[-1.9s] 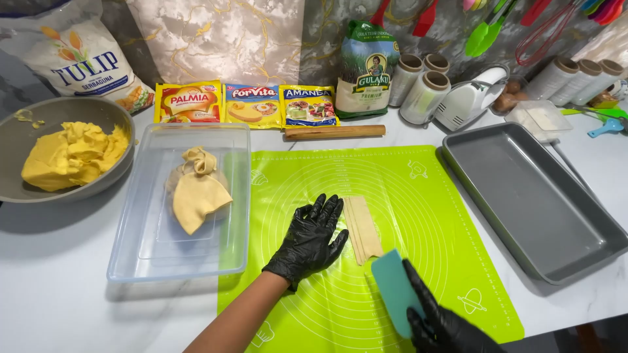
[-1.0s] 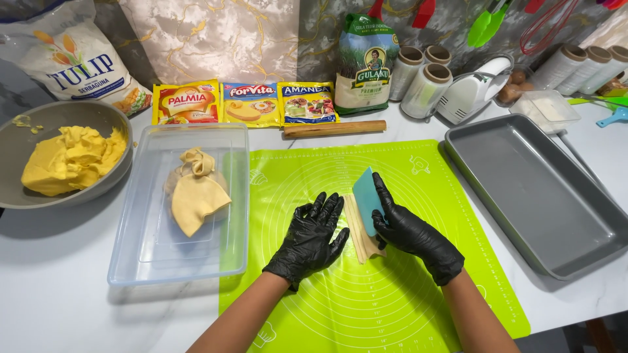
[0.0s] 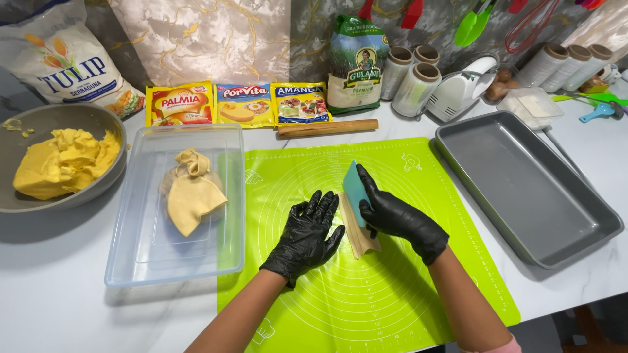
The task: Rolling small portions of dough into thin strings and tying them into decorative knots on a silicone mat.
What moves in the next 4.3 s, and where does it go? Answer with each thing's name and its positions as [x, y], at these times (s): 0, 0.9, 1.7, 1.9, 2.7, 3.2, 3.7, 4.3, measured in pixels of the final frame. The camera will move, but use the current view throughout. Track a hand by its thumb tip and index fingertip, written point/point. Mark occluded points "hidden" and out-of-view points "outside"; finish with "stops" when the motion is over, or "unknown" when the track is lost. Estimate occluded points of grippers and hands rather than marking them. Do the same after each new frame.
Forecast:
blue plastic dough scraper: [354, 193] [370, 228] [361, 221] [366, 231] [368, 199] [364, 199] [363, 199] [357, 187]
right hand: [360, 219]/[360, 179] [380, 252]/[376, 204] [372, 248]/[366, 201] [379, 271]/[373, 220] [376, 226]/[373, 188] [374, 228]/[366, 196] [372, 228]/[369, 187] [361, 212]/[363, 176]

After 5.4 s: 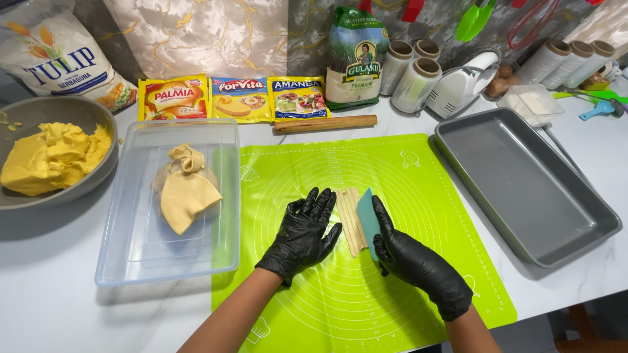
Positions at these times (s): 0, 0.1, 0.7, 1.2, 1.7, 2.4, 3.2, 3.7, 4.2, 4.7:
blue plastic dough scraper: [368, 223] [367, 222] [370, 229] [397, 241] [370, 190] [362, 188] [378, 206] [381, 225] [373, 219] [422, 265]
right hand: [377, 246]/[372, 213] [377, 249]/[372, 208] outside/[392, 305] [408, 272]/[399, 224] [380, 215]/[376, 171] [370, 219]/[370, 178] [384, 229]/[382, 183] [388, 248]/[389, 202] [381, 251]/[381, 201] [441, 275]/[433, 241]

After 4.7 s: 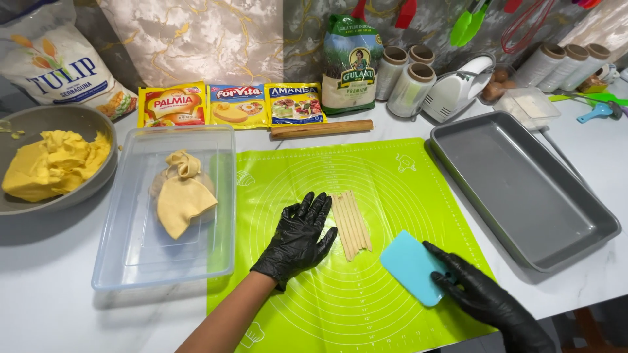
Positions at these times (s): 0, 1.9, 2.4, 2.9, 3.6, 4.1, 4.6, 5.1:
thin dough strip: [360, 222] [360, 222] [360, 222] [360, 222] [358, 219] [358, 217] [391, 208] [263, 155]
left hand: [333, 232]/[329, 198] [168, 146]/[179, 128] [256, 173]/[251, 177] [311, 233]/[318, 214] [309, 234]/[315, 211] [309, 233]/[314, 211] [327, 273]/[332, 242] [332, 294]/[343, 271]
right hand: [435, 279]/[427, 244] [430, 235]/[416, 224] [402, 225]/[391, 215] [333, 197]/[330, 185] [353, 188]/[343, 182] [355, 189]/[352, 185] [402, 198]/[388, 187] [270, 143]/[263, 138]

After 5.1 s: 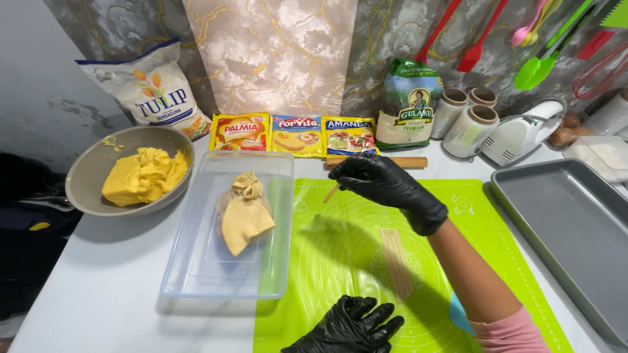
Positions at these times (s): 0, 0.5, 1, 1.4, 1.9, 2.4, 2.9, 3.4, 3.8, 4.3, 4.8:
thin dough strip: [333, 191] [313, 198] stops
thin dough strip: [404, 262] [404, 262] [404, 262] [404, 265] [401, 262] [331, 197] [324, 195] [328, 198] stops
thin dough strip: [399, 264] [399, 264] [399, 264] [399, 264] [399, 264] [399, 264] [399, 264] [399, 264] [403, 264] [401, 260] [352, 220]
right hand: [340, 180]/[333, 175] [329, 180]/[327, 176] [378, 214]/[366, 207] [379, 234]/[380, 236] [409, 236]/[399, 225] [334, 176]/[325, 169] [338, 170]/[333, 166] [357, 179]/[356, 178] [385, 230]/[380, 226] [392, 241]/[385, 235] [355, 206]/[349, 199]

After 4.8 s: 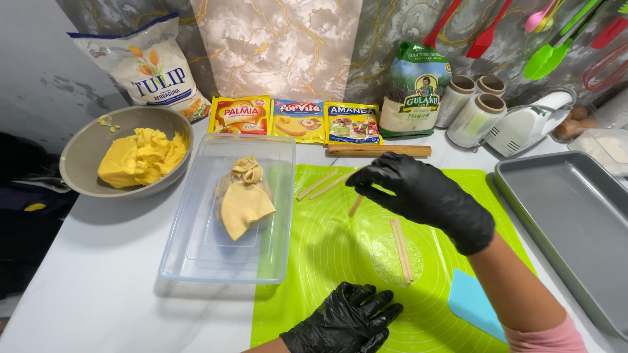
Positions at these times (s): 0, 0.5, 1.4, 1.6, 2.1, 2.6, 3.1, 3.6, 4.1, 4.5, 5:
blue plastic dough scraper: [478, 306] [478, 306] [478, 306] [478, 306] [478, 306] [478, 306] [478, 306] [478, 306] [478, 306] [478, 306] [534, 315]
thin dough strip: [356, 204] [315, 188] [343, 188] stops
thin dough strip: [404, 251] [404, 251] [404, 251] [405, 246] [408, 245] [376, 204] [349, 181] [366, 176] [353, 185] [362, 192] [362, 192]
right hand: [360, 190]/[353, 183] [328, 164]/[321, 159] [390, 186]/[381, 177] [394, 218]/[385, 211] [403, 222]/[396, 218] [389, 195]/[379, 188] [364, 167]/[357, 161] [385, 162]/[379, 157] [371, 167]/[364, 160] [415, 210]/[408, 193] [468, 329]/[451, 272]

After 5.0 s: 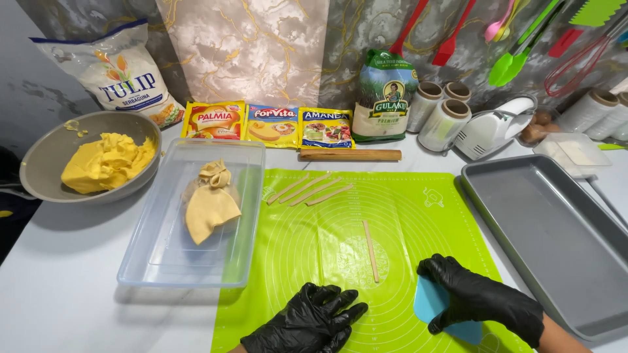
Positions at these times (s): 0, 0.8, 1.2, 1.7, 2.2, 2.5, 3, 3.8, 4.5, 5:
blue plastic dough scraper: [446, 308] [463, 331] [487, 273] [481, 256] stops
thin dough strip: [371, 251] [371, 251] [371, 251] [371, 252] [376, 266] [348, 258] [364, 261] [360, 262] [344, 259] [355, 260]
left hand: [345, 334]/[365, 306] [350, 334]/[368, 307] [350, 336]/[368, 308] outside [317, 308]/[328, 275] [320, 272]/[326, 236] [349, 283]/[347, 248] [328, 313]/[321, 265] [326, 318]/[313, 260] [348, 312]/[339, 264]
right hand: [428, 329]/[415, 273] [440, 343]/[428, 290] [453, 262]/[444, 233] [374, 223]/[355, 207] [380, 248]/[362, 238] [372, 244]/[355, 231] [401, 253]/[389, 238] [388, 256]/[372, 228] [372, 255]/[360, 237] [386, 258]/[378, 252]

